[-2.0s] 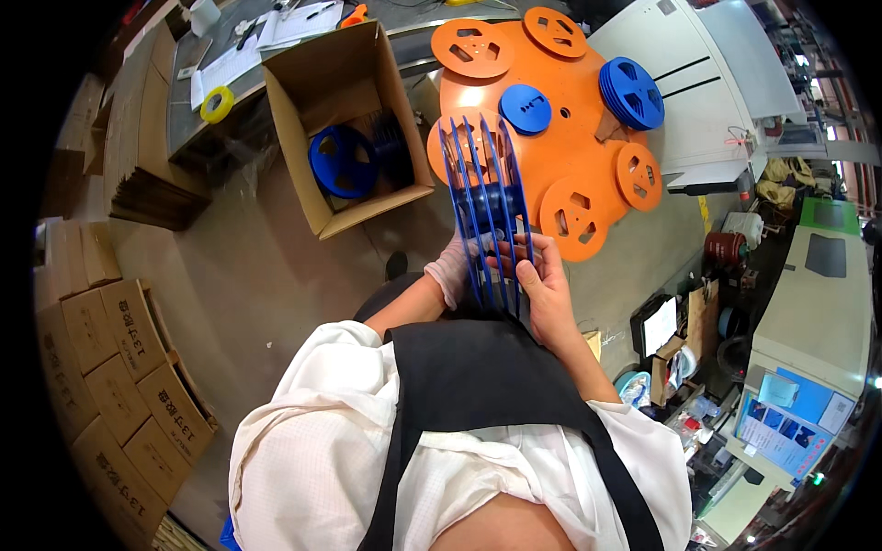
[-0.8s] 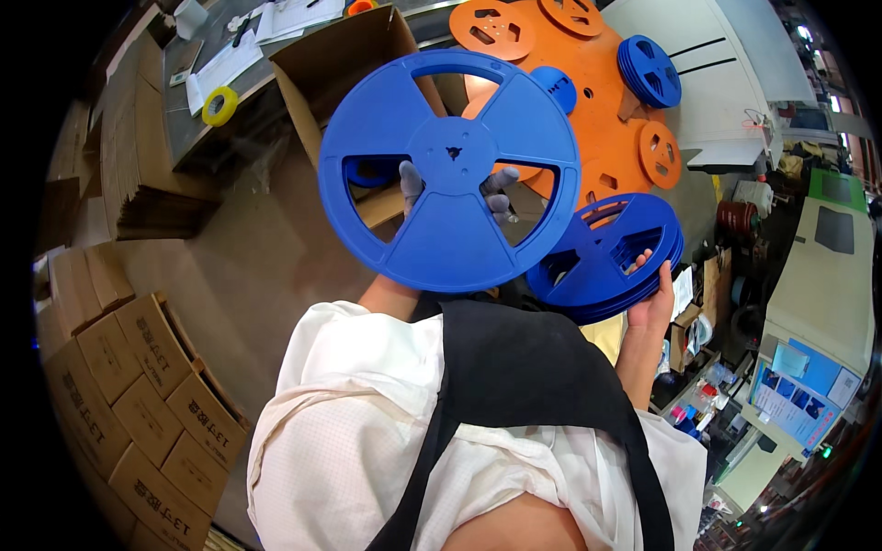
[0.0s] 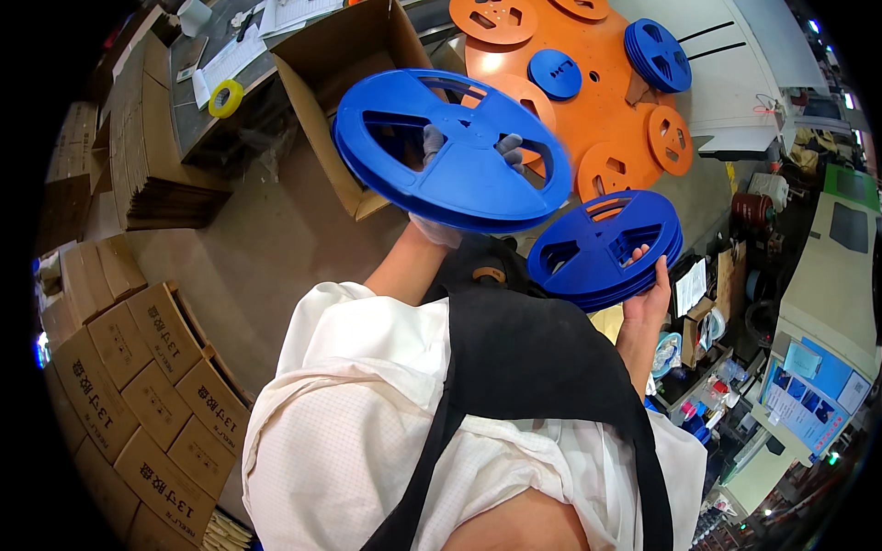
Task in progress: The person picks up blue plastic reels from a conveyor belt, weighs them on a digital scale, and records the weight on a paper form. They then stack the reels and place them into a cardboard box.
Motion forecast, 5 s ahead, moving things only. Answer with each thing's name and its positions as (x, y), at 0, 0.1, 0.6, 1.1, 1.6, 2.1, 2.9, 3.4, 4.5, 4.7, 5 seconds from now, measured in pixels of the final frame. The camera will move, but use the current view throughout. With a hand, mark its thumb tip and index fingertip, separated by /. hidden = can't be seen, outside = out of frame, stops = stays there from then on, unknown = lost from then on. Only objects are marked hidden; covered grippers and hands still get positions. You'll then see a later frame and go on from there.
large blue spoked reel: (452, 149) (450, 142) (478, 129) (488, 125) (484, 157) (490, 154) (511, 117) stops
large blue spoked reel: (604, 244) (606, 245) (606, 243) (603, 241) (602, 245) (610, 257) (613, 228) (586, 172) (345, 163) (335, 163) (345, 159)
large blue spoked reel: (608, 262) (610, 263) (612, 261) (610, 258) (609, 262) (614, 274) (620, 242) (586, 189) (529, 168) (546, 174) (564, 175)
left hand: (437, 124)/(506, 122) (449, 128)/(491, 125) (495, 146)/(446, 129) (492, 166)/(444, 109) (487, 189)/(466, 131) (502, 173)/(486, 128) (438, 219)/(428, 203) (427, 197)/(421, 180) (341, 188)/(398, 155) (319, 201)/(380, 160) (320, 193)/(385, 154)
right hand: (665, 260)/(649, 250) (664, 259)/(648, 249) (661, 257)/(650, 249) (659, 255)/(648, 248) (655, 258)/(646, 251) (656, 277)/(648, 272) (671, 262)/(660, 246) (689, 247)/(676, 217) (587, 196)/(578, 173) (626, 203)/(610, 182) (663, 227)/(647, 195)

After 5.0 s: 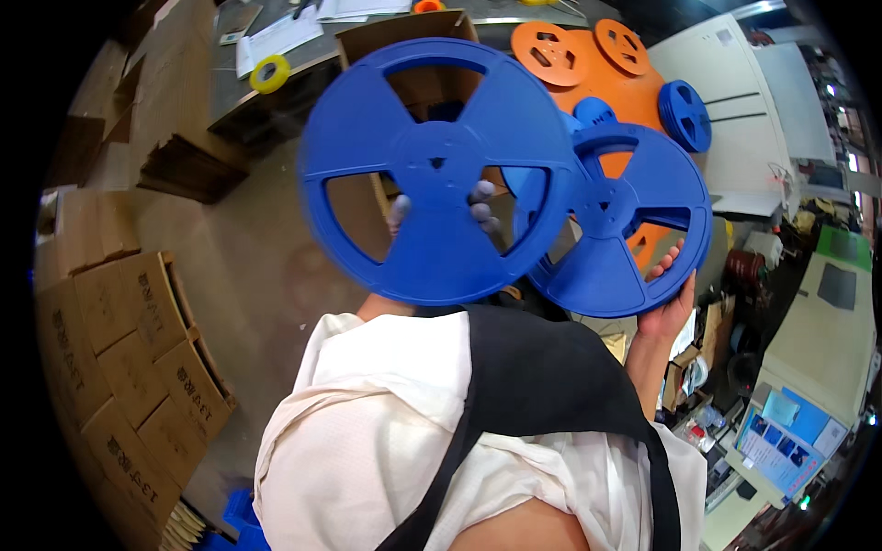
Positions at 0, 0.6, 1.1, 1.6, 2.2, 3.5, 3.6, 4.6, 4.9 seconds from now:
large blue spoked reel: (437, 169) (390, 161) (472, 174) (452, 173) (429, 172) (409, 149) (397, 152) (358, 203) (389, 144)
large blue spoked reel: (612, 218) (631, 193) (615, 164) (652, 220) (638, 185) (431, 134) (423, 137) (397, 201) (407, 140)
large blue spoked reel: (393, 146) (393, 146) (393, 146) (393, 146) (393, 146) (393, 146) (393, 146) (406, 154) (427, 159)
left hand: (408, 199)/(475, 173) (413, 175)/(437, 158) (488, 197)/(518, 174) (416, 205)/(486, 190) (411, 195)/(460, 174) (433, 166)/(434, 164) (424, 171)/(423, 170) (409, 213)/(404, 219) (413, 162)/(408, 163)
right hand: (691, 271)/(680, 243) (712, 274)/(703, 238) (658, 273)/(649, 217) (718, 301)/(711, 264) (720, 275)/(711, 238) (578, 135)/(567, 127) (556, 139)/(546, 132) (389, 146)/(389, 140) (442, 155)/(431, 139)

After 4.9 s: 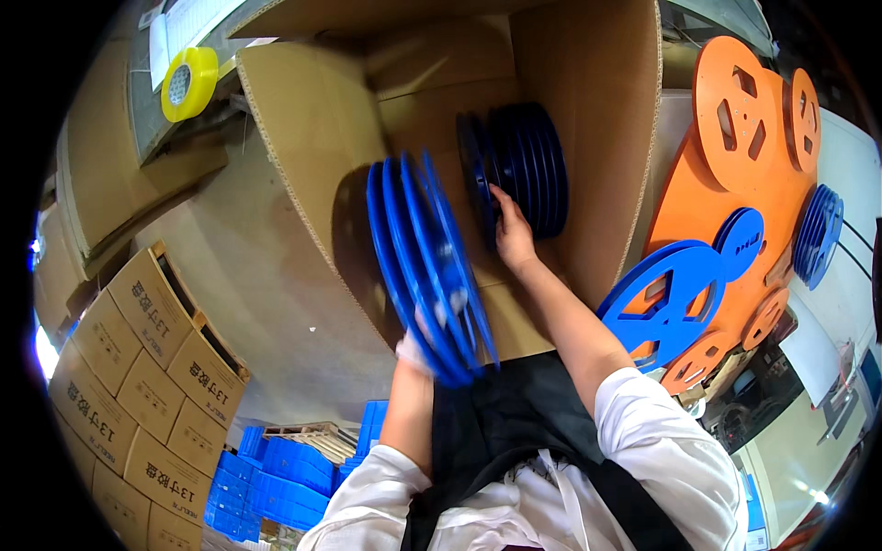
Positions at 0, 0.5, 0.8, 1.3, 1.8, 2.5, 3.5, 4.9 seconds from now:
large blue spoked reel: (663, 306) (663, 306) (663, 306) (663, 306) (654, 302) (686, 357) (656, 351) (438, 191)
large blue spoked reel: (411, 275) (461, 179) (455, 180) (448, 186) (466, 189) stops
large blue spoked reel: (448, 264) (483, 175) (477, 178) (472, 181) (488, 185) stops
large blue spoked reel: (478, 179) (506, 172) stops
left hand: (455, 285)/(446, 264) (450, 184)/(467, 189) (434, 191)/(447, 203) (429, 194)/(446, 199) (434, 227)/(432, 214) (492, 351)/(484, 320) (486, 365)/(487, 340) (436, 198)/(441, 190)
right hand: (505, 221)/(491, 190) (499, 235)/(506, 200) (504, 266)/(513, 230) (592, 373)/(613, 351) (603, 372)/(622, 354) (623, 437)/(622, 433) (707, 417)/(709, 409) (645, 284)/(668, 259)

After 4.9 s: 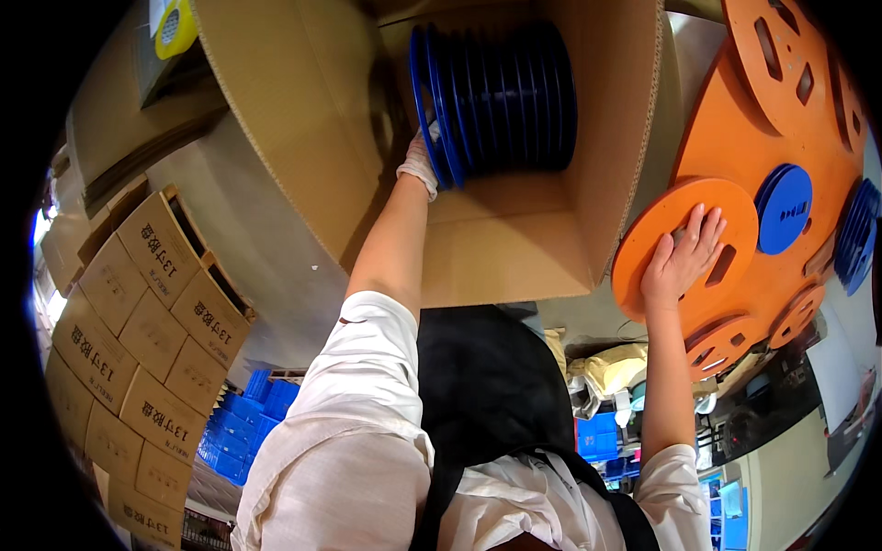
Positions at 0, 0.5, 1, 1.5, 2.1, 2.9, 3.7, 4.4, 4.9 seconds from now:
small blue reel: (786, 209) (786, 209) (786, 209) (786, 209) (770, 193) (551, 403) (275, 440) (140, 359) (97, 309)
small blue reel: (779, 209) (779, 209) (779, 209) (769, 199) (760, 189) (545, 413) (274, 451) (138, 371) (94, 319)
left hand: (432, 117)/(441, 111) (418, 112)/(444, 128) (413, 118)/(433, 129) (461, 261)/(456, 231) (490, 359)/(496, 342) (448, 390)/(490, 364) (256, 451)/(263, 429) (141, 381)/(142, 358) (95, 329)/(94, 313)
right hand: (669, 232)/(700, 205) (671, 238)/(701, 208) (672, 237)/(702, 208) (666, 236)/(698, 208) (765, 229)/(758, 233) (602, 400)/(606, 390) (271, 422)/(268, 408) (131, 351)/(128, 330) (89, 297)/(89, 280)

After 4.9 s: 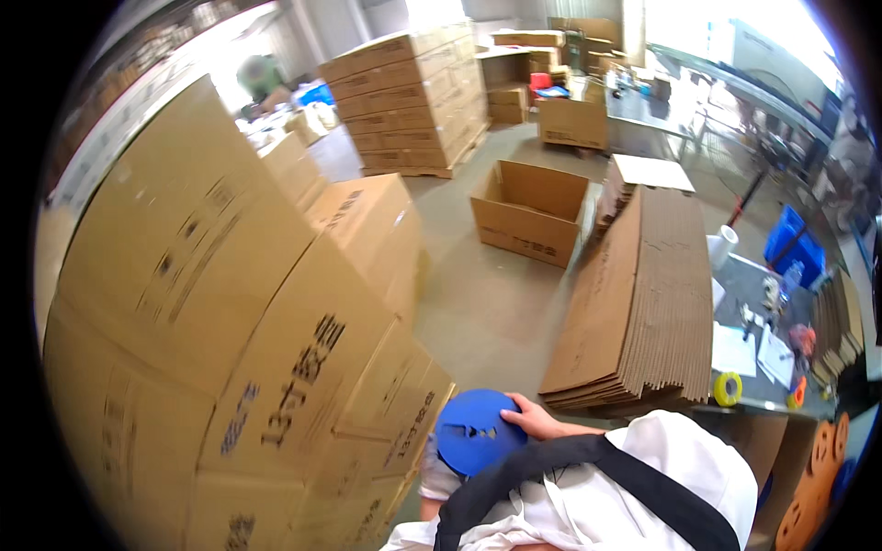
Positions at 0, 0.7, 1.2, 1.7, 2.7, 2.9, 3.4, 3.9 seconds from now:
small blue reel: (481, 431) (444, 213) (413, 159) (425, 123) (529, 89) (555, 81) (632, 89) (694, 101)
small blue reel: (480, 437) (442, 218) (412, 163) (423, 127) (531, 90) (554, 83) (617, 76) (674, 86)
left hand: (431, 432)/(455, 419) (410, 212)/(426, 215) (390, 155)/(401, 156) (408, 121)/(416, 124) (525, 77)/(530, 82) (549, 69)/(555, 74) (608, 65)/(613, 69) (666, 74)/(671, 78)
right hand: (503, 412)/(504, 395) (459, 199)/(462, 202) (428, 152)/(433, 153) (438, 114)/(439, 118) (536, 90)/(538, 93) (564, 84)/(563, 86) (631, 83)/(631, 84) (689, 93)/(690, 93)

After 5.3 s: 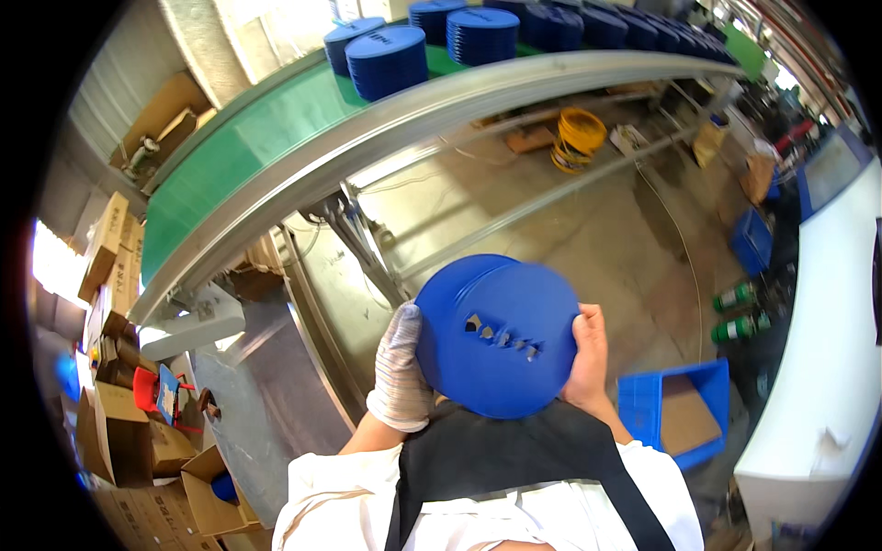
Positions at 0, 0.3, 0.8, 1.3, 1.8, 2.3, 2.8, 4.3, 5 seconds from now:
small blue reel: (509, 340) (476, 208) (418, 60) (387, 41) (387, 40) (410, 6) outside (307, 52) (284, 447)
small blue reel: (480, 326) (466, 224) (416, 73) (382, 61) (384, 62) (406, 20) outside (307, 71) hidden
stack of small blue reels: (387, 63) (387, 63) (387, 63) (387, 63) (387, 63) (403, 57) (478, 11) (316, 117) (314, 440)
stack of small blue reels: (482, 36) (482, 36) (482, 36) (482, 36) (482, 36) (482, 36) (482, 36) (353, 177) hidden
left hand: (411, 308)/(442, 296) (398, 202)/(405, 183) (361, 81)/(351, 73) (346, 50)/(339, 55) (326, 58)/(344, 62) (354, 2)/(377, 6) outside (276, 206)/(268, 158) (301, 486)/(294, 476)
right hand: (582, 317)/(575, 310) (529, 184)/(526, 177) (447, 19)/(436, 14) (356, 27)/(350, 31) (431, 7)/(426, 24) outside/(427, 1) outside (385, 72)/(354, 115) (257, 414)/(270, 429)

